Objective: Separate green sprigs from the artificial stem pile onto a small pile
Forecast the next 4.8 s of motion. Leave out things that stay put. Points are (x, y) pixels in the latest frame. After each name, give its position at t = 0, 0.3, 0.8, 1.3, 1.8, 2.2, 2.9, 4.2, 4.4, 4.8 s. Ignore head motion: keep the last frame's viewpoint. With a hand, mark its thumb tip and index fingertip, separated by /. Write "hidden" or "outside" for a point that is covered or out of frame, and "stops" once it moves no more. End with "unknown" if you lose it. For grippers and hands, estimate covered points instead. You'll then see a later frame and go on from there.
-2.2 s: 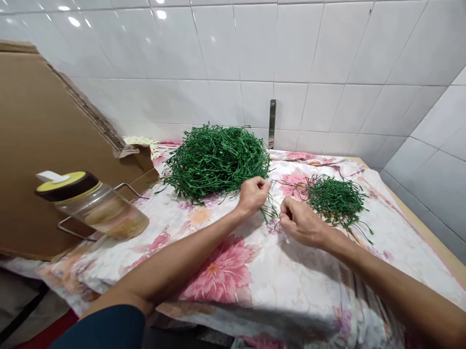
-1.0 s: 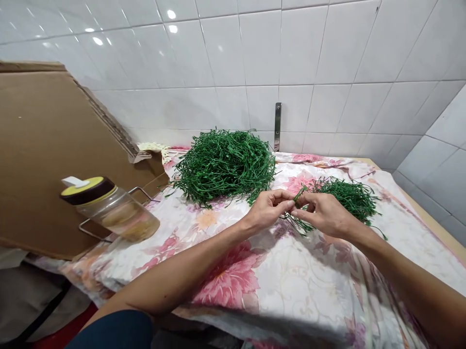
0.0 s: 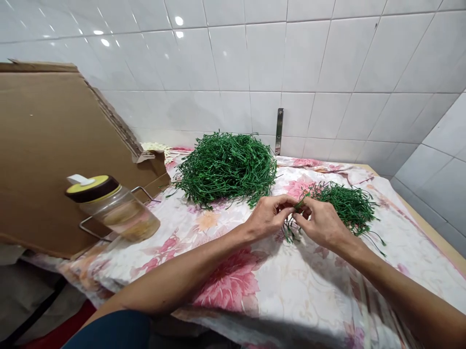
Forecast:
bunch of green artificial stems: (293, 217) (289, 218) (287, 218) (284, 218) (284, 216) (283, 217) (277, 220) (287, 208) (289, 209) (281, 212)
green sprig: hidden hidden hidden hidden hidden hidden hidden hidden (295, 202) (301, 194)
left hand: (293, 210)/(302, 207) (292, 210)/(303, 207) (291, 207)/(297, 206) (291, 203)/(292, 206) (291, 203)/(285, 212) (294, 203)/(286, 212) (293, 210)/(281, 216) (287, 207)/(287, 213) (286, 210)/(286, 214) (289, 200)/(279, 210)
right hand: (296, 213)/(297, 214) (294, 215)/(292, 212) (297, 213)/(296, 220) (294, 209)/(292, 215) (296, 208)/(293, 210) (297, 205)/(295, 209) (295, 209)/(289, 210) (296, 208)/(294, 210) (296, 208)/(293, 211) (318, 200)/(315, 201)

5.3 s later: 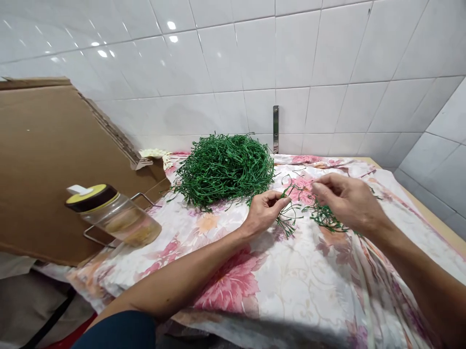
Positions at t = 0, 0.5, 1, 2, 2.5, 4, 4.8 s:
bunch of green artificial stems: (285, 213) (283, 215) (285, 216) (288, 220) (283, 211) (288, 202) (282, 200)
green sprig: hidden hidden hidden (304, 195) (336, 186) hidden hidden
left hand: (291, 199)/(284, 209) (293, 200)/(293, 204) (293, 201)/(291, 207) (290, 206)/(292, 209) (287, 193)/(287, 202) (295, 205)/(292, 211) (290, 197)/(283, 206)
right hand: (314, 188)/(311, 191) (288, 208)/(286, 208) (288, 206)/(292, 214) (310, 194)/(312, 202) (341, 184)/(339, 188) (303, 201)/(298, 201) (296, 210)/(292, 212)

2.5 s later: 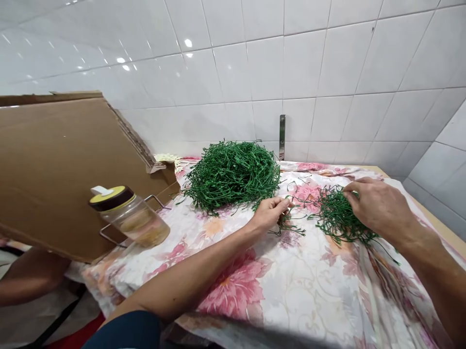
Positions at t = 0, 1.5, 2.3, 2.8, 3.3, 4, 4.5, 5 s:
bunch of green artificial stems: (289, 217) (294, 207) (289, 206) (294, 210) (297, 214) (297, 216) stops
left hand: (293, 199)/(293, 208) (301, 211)/(297, 217) (296, 203)/(289, 212) (297, 208)/(292, 215) (300, 212)/(294, 219) (297, 212)/(299, 217) (295, 214)/(296, 218) (296, 217)/(299, 218)
right hand: (347, 192)/(346, 196) (309, 207)/(304, 207) (302, 217)/(298, 218) (305, 207)/(302, 208) (303, 213)/(298, 209) (301, 214)/(300, 223) (306, 215)/(305, 218) (303, 214)/(302, 218)

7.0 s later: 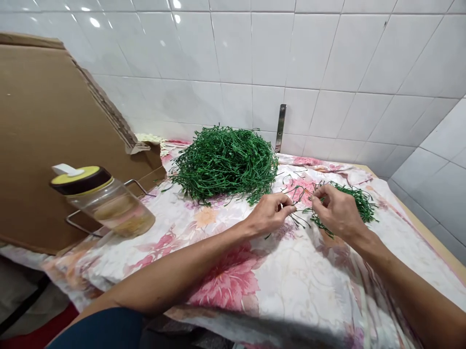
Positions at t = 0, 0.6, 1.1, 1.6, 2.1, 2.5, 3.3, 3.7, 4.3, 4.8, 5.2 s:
left hand: (294, 208)/(292, 214) (294, 203)/(294, 207) (295, 207)/(297, 209) (292, 211)/(293, 216) (293, 208)/(291, 215) (293, 211)/(291, 218) (304, 214)/(299, 212) (306, 217)/(301, 210) (304, 217)/(299, 219) (305, 216)/(300, 218) (308, 214)/(299, 219)
right hand: (316, 200)/(317, 201) (303, 205)/(304, 203) (298, 208)/(300, 211) (301, 210)/(299, 210) (299, 210)/(298, 210) (303, 207)/(301, 208) (309, 206)/(305, 200) (309, 212)/(308, 213) (315, 212)/(309, 213) (306, 214)/(307, 221) (306, 218)/(308, 222)

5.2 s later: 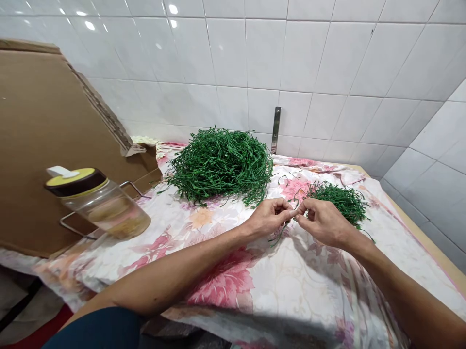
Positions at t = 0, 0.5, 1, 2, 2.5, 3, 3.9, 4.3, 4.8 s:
bunch of green artificial stems: (293, 213) (288, 212) (286, 206) (287, 212) (287, 214) (287, 214) (280, 203) (287, 208) (287, 210)
green sprig: hidden (295, 230) (313, 194) hidden hidden hidden hidden hidden hidden
left hand: (300, 212)/(293, 218) (287, 211)/(287, 217) (290, 203)/(286, 209) (294, 203)/(287, 210) (295, 206)/(288, 217) (294, 209)/(287, 215) (288, 195)/(283, 202) (291, 198)/(287, 204) (293, 200)/(287, 207)
right hand: (300, 217)/(301, 221) (293, 218)/(294, 223) (317, 191)/(318, 194) (291, 210)/(291, 211) (295, 213)/(294, 215) (296, 213)/(293, 216) (329, 188)/(326, 186) (295, 207)/(295, 208) (289, 211)/(293, 218)

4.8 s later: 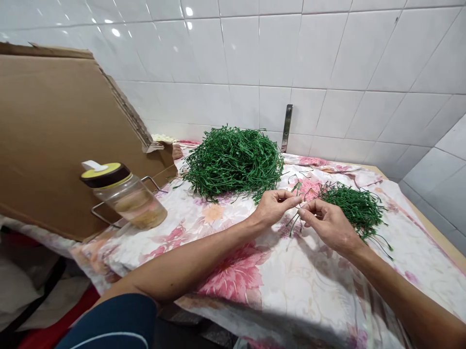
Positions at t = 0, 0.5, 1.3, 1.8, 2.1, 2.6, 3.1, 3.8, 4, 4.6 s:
bunch of green artificial stems: (297, 209) (297, 207) (296, 202) (299, 201) (299, 201) (300, 202) (299, 198) (298, 195) (298, 195) (287, 192)
green sprig: hidden hidden hidden hidden hidden (299, 224) (302, 227) (302, 225) (307, 230) hidden
left hand: (304, 199)/(297, 206) (305, 203)/(296, 210) (303, 197)/(298, 203) (302, 198)/(298, 203) (304, 199)/(298, 206) (304, 201)/(297, 209) (300, 204)/(296, 210) (304, 200)/(297, 207) (301, 202)/(297, 208) (293, 200)/(287, 205)
right hand: (300, 210)/(304, 218) (301, 213)/(304, 217) (310, 205)/(311, 201) (301, 207)/(300, 211) (303, 203)/(303, 210) (300, 209)/(302, 217) (299, 212)/(304, 221) (298, 209)/(300, 214) (297, 209)/(302, 220) (283, 240)/(290, 250)

